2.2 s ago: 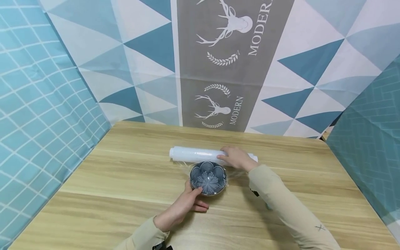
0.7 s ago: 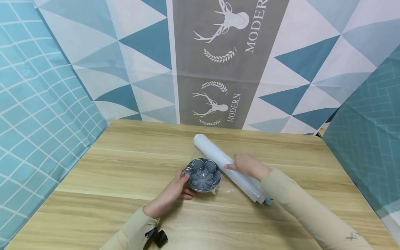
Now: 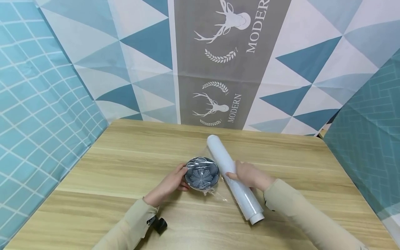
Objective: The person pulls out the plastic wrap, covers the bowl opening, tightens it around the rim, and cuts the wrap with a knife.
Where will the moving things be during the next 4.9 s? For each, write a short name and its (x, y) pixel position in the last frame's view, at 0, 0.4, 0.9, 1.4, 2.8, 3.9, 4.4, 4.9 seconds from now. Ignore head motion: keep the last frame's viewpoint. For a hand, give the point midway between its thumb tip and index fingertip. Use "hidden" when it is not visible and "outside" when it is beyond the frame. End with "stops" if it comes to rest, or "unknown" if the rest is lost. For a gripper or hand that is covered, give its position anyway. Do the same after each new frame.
roll of plastic wrap: (231, 174) (233, 180) (234, 182) (234, 185) stops
mint green folding knife: (268, 196) (268, 196) (268, 196) (268, 196) hidden (269, 189) (268, 187) (260, 182)
left hand: (184, 166) (184, 160) (187, 159) (188, 157) (187, 154) (207, 165) (211, 167) (214, 168)
right hand: (229, 173) (230, 179) (231, 179) (232, 182) (241, 179) (264, 187) (264, 184) (253, 178)

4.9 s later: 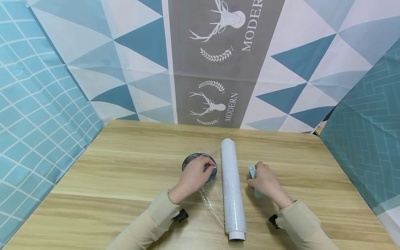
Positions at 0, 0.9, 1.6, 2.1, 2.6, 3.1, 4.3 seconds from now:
mint green folding knife: (255, 181) (229, 170) (223, 173) (222, 173) (223, 169) (223, 164) (224, 174)
left hand: (211, 168) (218, 174) (216, 175) (214, 174) (210, 171) (208, 168) (211, 165)
right hand: (251, 177) (225, 164) (220, 167) (218, 165) (219, 165) (219, 169) (220, 178)

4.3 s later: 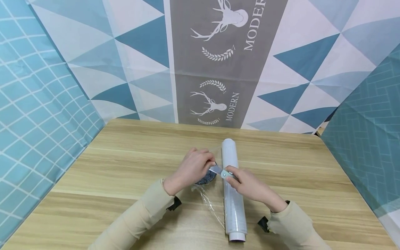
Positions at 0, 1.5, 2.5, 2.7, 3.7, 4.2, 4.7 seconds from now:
mint green folding knife: (225, 174) (232, 152) (230, 151) (228, 152) (223, 152) (223, 151) (227, 154)
left hand: (212, 165) (208, 149) stops
right hand: (221, 179) (228, 153) (226, 151) (224, 153) (222, 154) (220, 154) (224, 154)

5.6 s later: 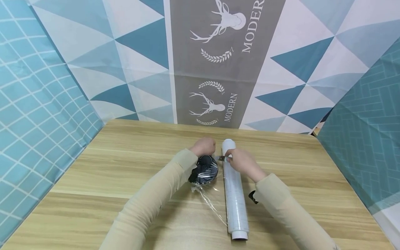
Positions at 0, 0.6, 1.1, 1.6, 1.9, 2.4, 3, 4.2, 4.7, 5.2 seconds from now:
mint green folding knife: (226, 158) (228, 170) (228, 179) (229, 186) (228, 194) (228, 206) (226, 222) hidden (227, 235) (246, 202)
right hand: (223, 159) (224, 170) (224, 179) (225, 189) (224, 196) (225, 208) (222, 228) unknown

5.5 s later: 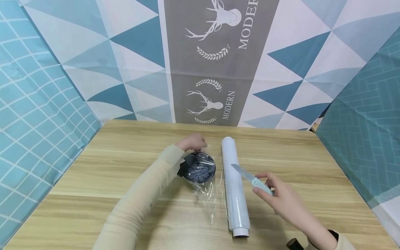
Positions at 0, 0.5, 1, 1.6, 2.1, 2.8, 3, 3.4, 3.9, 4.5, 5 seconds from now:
mint green folding knife: (255, 182) (262, 170) (264, 173) (264, 181) (265, 188) (265, 187) (261, 183) stops
left hand: (200, 148) (195, 150) (193, 151) (191, 147) (199, 144) (201, 153) (200, 153) (202, 151) (199, 153) stops
right hand: (250, 184) (260, 173) (263, 178) (266, 186) (266, 191) (264, 189) (264, 183) (248, 164) (226, 160) (215, 170) (205, 164)

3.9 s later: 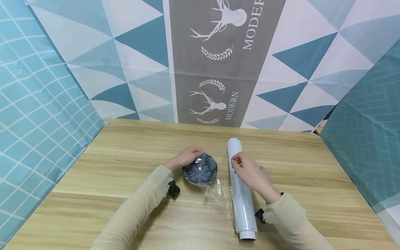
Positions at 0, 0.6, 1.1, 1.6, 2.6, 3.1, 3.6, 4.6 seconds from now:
left hand: (201, 154) (200, 153) (200, 153) (199, 149) (191, 150) (190, 153) stops
right hand: (229, 161) (218, 171) (207, 164) (208, 162) (215, 164) stops

